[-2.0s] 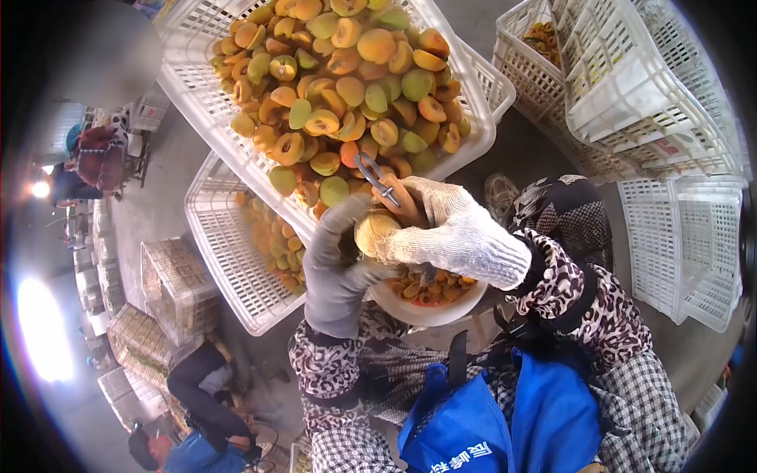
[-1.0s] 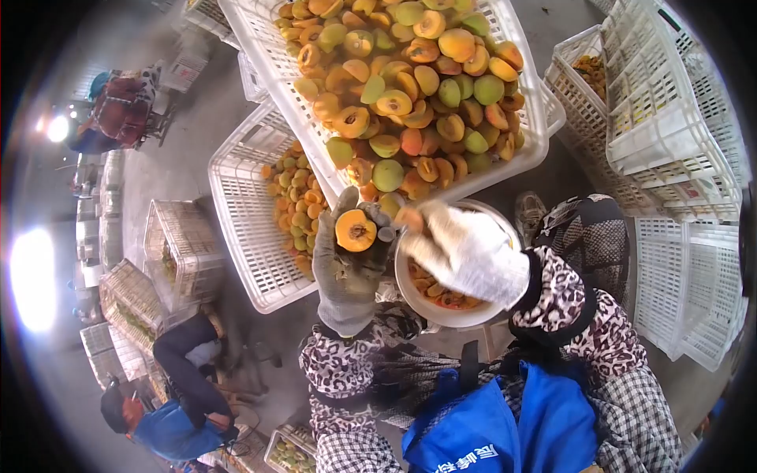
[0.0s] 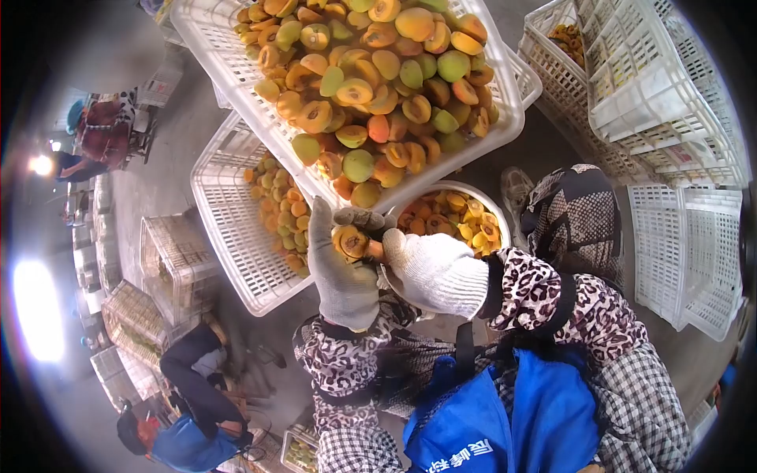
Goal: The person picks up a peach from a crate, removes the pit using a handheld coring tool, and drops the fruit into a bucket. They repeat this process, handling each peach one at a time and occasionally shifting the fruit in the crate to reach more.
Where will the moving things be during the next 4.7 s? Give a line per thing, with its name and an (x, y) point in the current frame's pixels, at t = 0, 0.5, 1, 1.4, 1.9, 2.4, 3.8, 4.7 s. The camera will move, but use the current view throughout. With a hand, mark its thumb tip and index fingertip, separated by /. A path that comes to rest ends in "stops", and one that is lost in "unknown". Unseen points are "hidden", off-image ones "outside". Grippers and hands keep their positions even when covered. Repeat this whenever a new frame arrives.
wooden-handled coring tool: (371, 247) (380, 250) (386, 261) (395, 261) (469, 214) (504, 191) (479, 173) (424, 241)
orange peach half: (349, 241) (363, 249) (367, 249) (371, 245) hidden hidden hidden hidden
yellow-green peach half: hidden hidden hidden hidden hidden hidden (337, 161) (404, 241)
left hand: (314, 207)/(362, 215) (352, 215)/(383, 222) (340, 210)/(379, 222) (357, 199)/(379, 225) (258, 239)/(279, 242) (392, 258)/(389, 252) (327, 174)/(332, 136) (379, 216)/(408, 202)
right hand: (387, 266)/(402, 257) (400, 262)/(409, 252) (398, 292)/(403, 295) (408, 293)/(424, 293) (475, 252)/(475, 246) (507, 215)/(506, 203) (484, 209)/(480, 191) (444, 251)/(454, 236)

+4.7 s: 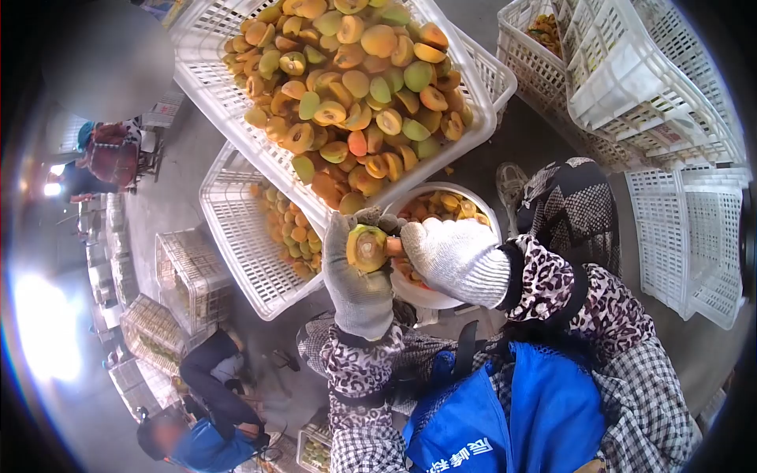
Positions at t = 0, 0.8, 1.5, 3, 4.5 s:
wooden-handled coring tool: (392, 246) (400, 254) (408, 251) (398, 219) (391, 230)
yellow-green peach half: (367, 247) (385, 241) (394, 229) hidden hidden
yellow-green peach half: hidden hidden hidden (332, 183) (367, 219)
left hand: (340, 228)/(371, 212) (366, 213)/(383, 214) (385, 204)/(391, 211) (303, 206)/(308, 165) (347, 201)/(358, 186)
right hand: (409, 254)/(419, 239) (409, 275)/(411, 265) (416, 285)/(421, 290) (409, 244)/(410, 220) (400, 253)/(407, 242)

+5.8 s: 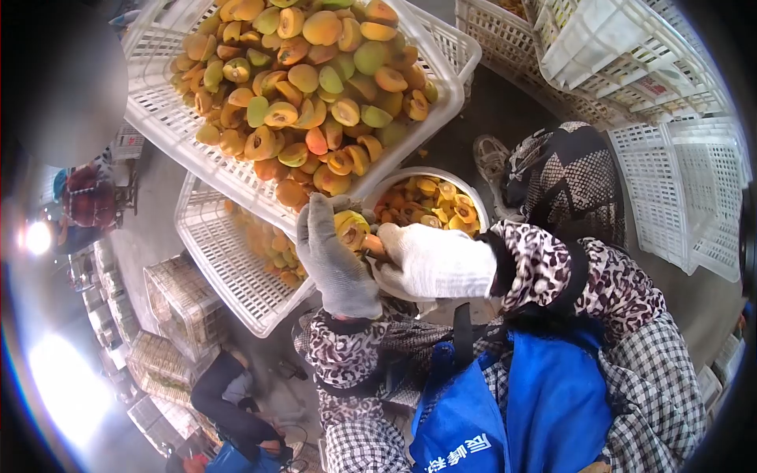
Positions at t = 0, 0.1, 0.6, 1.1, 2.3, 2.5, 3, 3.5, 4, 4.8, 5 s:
wooden-handled coring tool: (371, 245) (374, 244) (381, 249) (375, 260) (352, 230) (353, 237) (345, 232) (354, 238) (362, 266) (394, 200) (360, 205)
orange peach half: hidden hidden hidden hidden (293, 208) (290, 218) (309, 228) (312, 229) (328, 245) hidden hidden
yellow-orange peach half: hidden hidden hidden hidden hidden hidden hidden hidden hidden (297, 186) (329, 198)
left hand: (310, 201)/(345, 197) (311, 202)/(343, 200) (339, 205)/(358, 204) (316, 200)/(341, 214) (254, 222)/(278, 182) (260, 237)/(273, 193) (260, 225)/(297, 196) (261, 207)/(315, 197) (283, 211)/(318, 221) (298, 195)/(291, 168) (294, 203)/(320, 172)
right hand: (390, 266)/(392, 257) (384, 272)/(388, 271) (393, 283)/(395, 285) (389, 293)/(389, 292) (365, 259)/(373, 232) (370, 262)/(378, 237) (366, 251)/(372, 232) (364, 272)/(370, 274) (383, 295)/(383, 296) (409, 226)/(418, 205) (371, 236)/(376, 208)

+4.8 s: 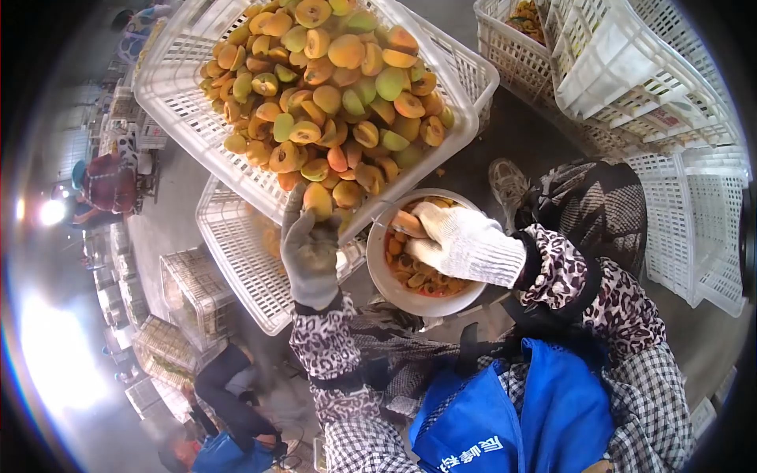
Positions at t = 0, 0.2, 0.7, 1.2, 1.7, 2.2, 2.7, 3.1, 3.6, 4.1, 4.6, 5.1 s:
wooden-handled coring tool: (405, 222) (372, 225) (361, 251) (366, 272) (402, 317) (442, 255) (376, 257) (366, 265) (371, 273) (362, 277) (389, 292) (431, 248)
yellow-orange peach half: (317, 202) (345, 217) (329, 247) (342, 256) (319, 282) hidden hidden hidden hidden hidden hidden hidden
yellow-orange peach half: hidden hidden hidden hidden (325, 230) (322, 211) (337, 250) (336, 268) (346, 266) (339, 264) (342, 258) hidden
left hand: (317, 211)/(312, 184) (312, 220)/(339, 193) (299, 234)/(328, 218) (319, 228)/(345, 232) (290, 250)/(309, 256) (364, 226)/(341, 203) (299, 235)/(330, 217) (316, 247)/(339, 235) (328, 241)/(345, 241) (308, 235)/(335, 241) (317, 232)/(340, 235) (353, 194)/(338, 185)
right hand: (417, 247)/(427, 228) (381, 255)/(388, 229) (376, 275)/(388, 253) (370, 300)/(374, 301) (416, 323)/(414, 316) (448, 256)/(449, 250) (393, 275)/(403, 259) (387, 270)/(391, 254) (386, 293)/(395, 277) (376, 310)/(378, 315) (412, 296)/(407, 282) (451, 253)/(451, 244)

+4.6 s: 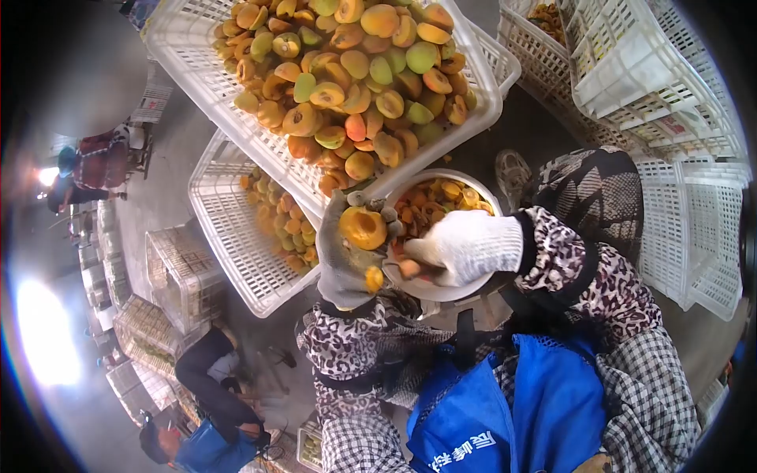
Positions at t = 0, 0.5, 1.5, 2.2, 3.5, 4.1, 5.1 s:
wooden-handled coring tool: (407, 267) (449, 225) (425, 128) (372, 207) (477, 107) (386, 188) (377, 209)
round yellow peach: (360, 166) (365, 164) (379, 161) (365, 242) (351, 160) (353, 175) (353, 188)
left hand: (337, 196)/(362, 201) (367, 167)/(351, 157) (402, 184)/(366, 146) (385, 251)/(345, 215) (341, 157)/(342, 141) (315, 169)/(348, 145) (328, 173)/(357, 171)
right hand: (432, 272)/(425, 257) (470, 232)/(469, 222) (413, 160)/(407, 149) (384, 269)/(361, 200) (483, 125)/(480, 118) (398, 219)/(407, 193) (394, 237)/(403, 231)

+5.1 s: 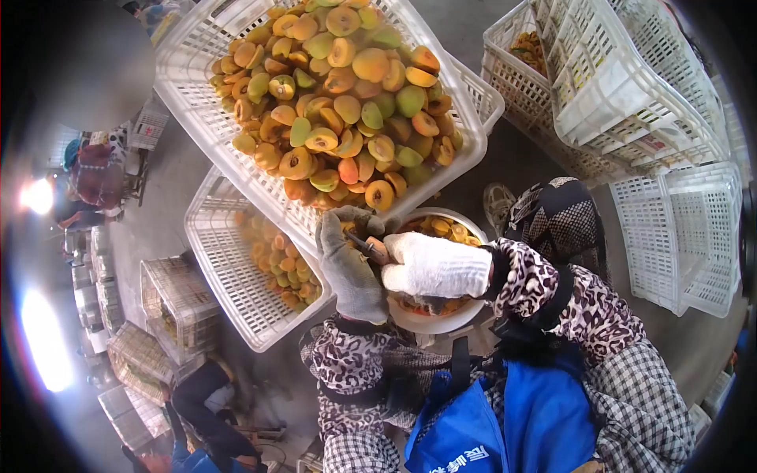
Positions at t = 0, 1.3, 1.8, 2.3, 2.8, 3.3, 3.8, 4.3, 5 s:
wooden-handled coring tool: (373, 250) hidden (405, 232) (385, 245) (385, 250) (386, 257) (386, 260) (394, 268) (388, 279)
orange peach half: (380, 195) (383, 195) (382, 211) (357, 241) (367, 247) (367, 254) (365, 256) (383, 251) (355, 261)
left hand: (327, 218)/(353, 216) (375, 204)/(355, 191) (343, 201)/(371, 190) (343, 222)/(366, 215) (362, 230)/(368, 224) (341, 229)/(369, 228) (347, 228)/(368, 231) (355, 216)/(382, 230) (321, 232)/(347, 237)
right hand: (389, 275)/(397, 269) (483, 256)/(482, 244) (421, 258)/(431, 238) (401, 265)/(408, 243) (407, 265)/(410, 248) (407, 267)/(411, 263) (402, 283)/(403, 266) (408, 297)/(410, 293) (406, 314)/(396, 310)

